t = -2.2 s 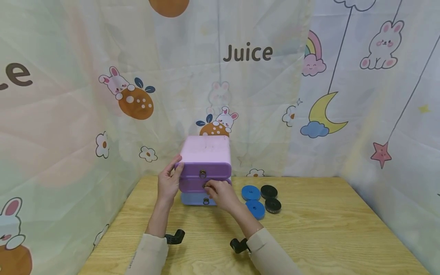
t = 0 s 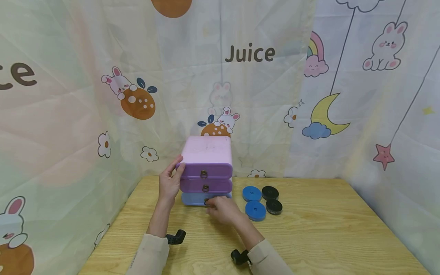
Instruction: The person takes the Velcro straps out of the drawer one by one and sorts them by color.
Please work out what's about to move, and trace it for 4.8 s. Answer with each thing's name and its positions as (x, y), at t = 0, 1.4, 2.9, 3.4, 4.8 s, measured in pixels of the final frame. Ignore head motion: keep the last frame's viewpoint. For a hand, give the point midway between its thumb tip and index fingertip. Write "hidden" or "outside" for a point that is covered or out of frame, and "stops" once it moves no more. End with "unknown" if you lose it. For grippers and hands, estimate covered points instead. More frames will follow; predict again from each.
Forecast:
blue plastic drawer: (203, 199) (204, 203) (203, 211) stops
right hand: (207, 210) (208, 215) (208, 231) (205, 239) (210, 209)

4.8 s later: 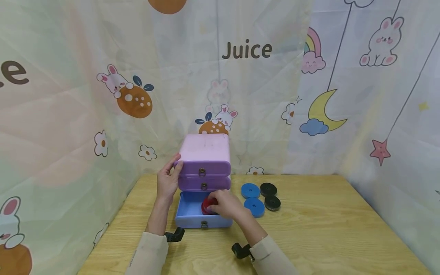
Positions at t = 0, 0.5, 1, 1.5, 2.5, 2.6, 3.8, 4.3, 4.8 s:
red Velcro strap roll: (210, 205) (210, 205) (210, 205) (211, 204) (235, 193) (237, 191) (266, 178) (274, 180) (282, 184)
right hand: (208, 207) (211, 210) (212, 210) (211, 210) (235, 198) (237, 196) (266, 182) (274, 183) (282, 186)

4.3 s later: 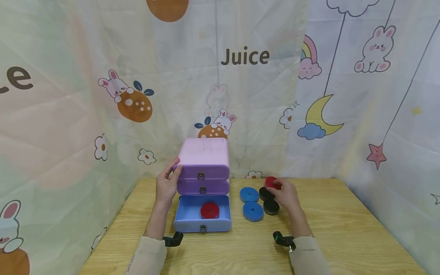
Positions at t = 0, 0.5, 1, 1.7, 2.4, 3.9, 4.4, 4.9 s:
red Velcro strap roll: (273, 183) (280, 187) (284, 190) (284, 193) hidden (284, 194) stops
right hand: (273, 186) (281, 189) (285, 193) (284, 195) (272, 177) (227, 182) (222, 190) (212, 204)

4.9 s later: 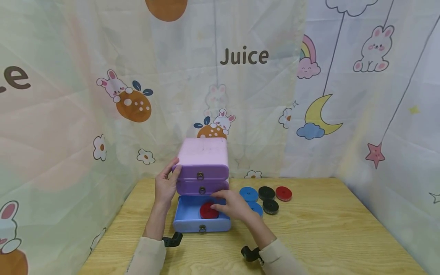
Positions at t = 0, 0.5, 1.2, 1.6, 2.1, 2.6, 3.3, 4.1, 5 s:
red Velcro strap roll: (209, 210) (209, 210) (208, 210) (208, 210) (208, 210) (208, 209) (209, 207) (218, 205) (239, 197)
right hand: (212, 204) (210, 210) (208, 214) (209, 218) (213, 215) (209, 215) (209, 212) (219, 210) (240, 202)

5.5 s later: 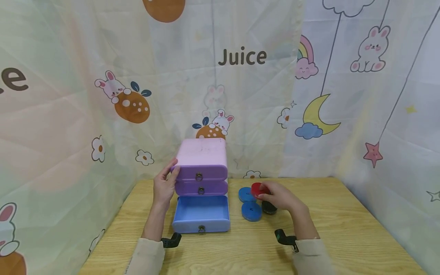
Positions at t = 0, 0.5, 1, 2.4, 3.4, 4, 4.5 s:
red Velcro strap roll: (260, 190) (272, 190) (283, 195) (288, 207) stops
right hand: (260, 196) (274, 195) (283, 201) (292, 212) (260, 185) (236, 195) (217, 207)

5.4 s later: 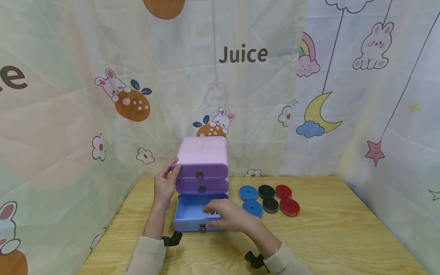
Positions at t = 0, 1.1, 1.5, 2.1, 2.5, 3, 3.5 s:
blue plastic drawer: (201, 215) (202, 214) (202, 214) (202, 214) (202, 213) (202, 209) (202, 204)
right hand: (206, 222) (205, 248) (204, 238) (202, 233) (202, 232) (203, 224) (202, 215)

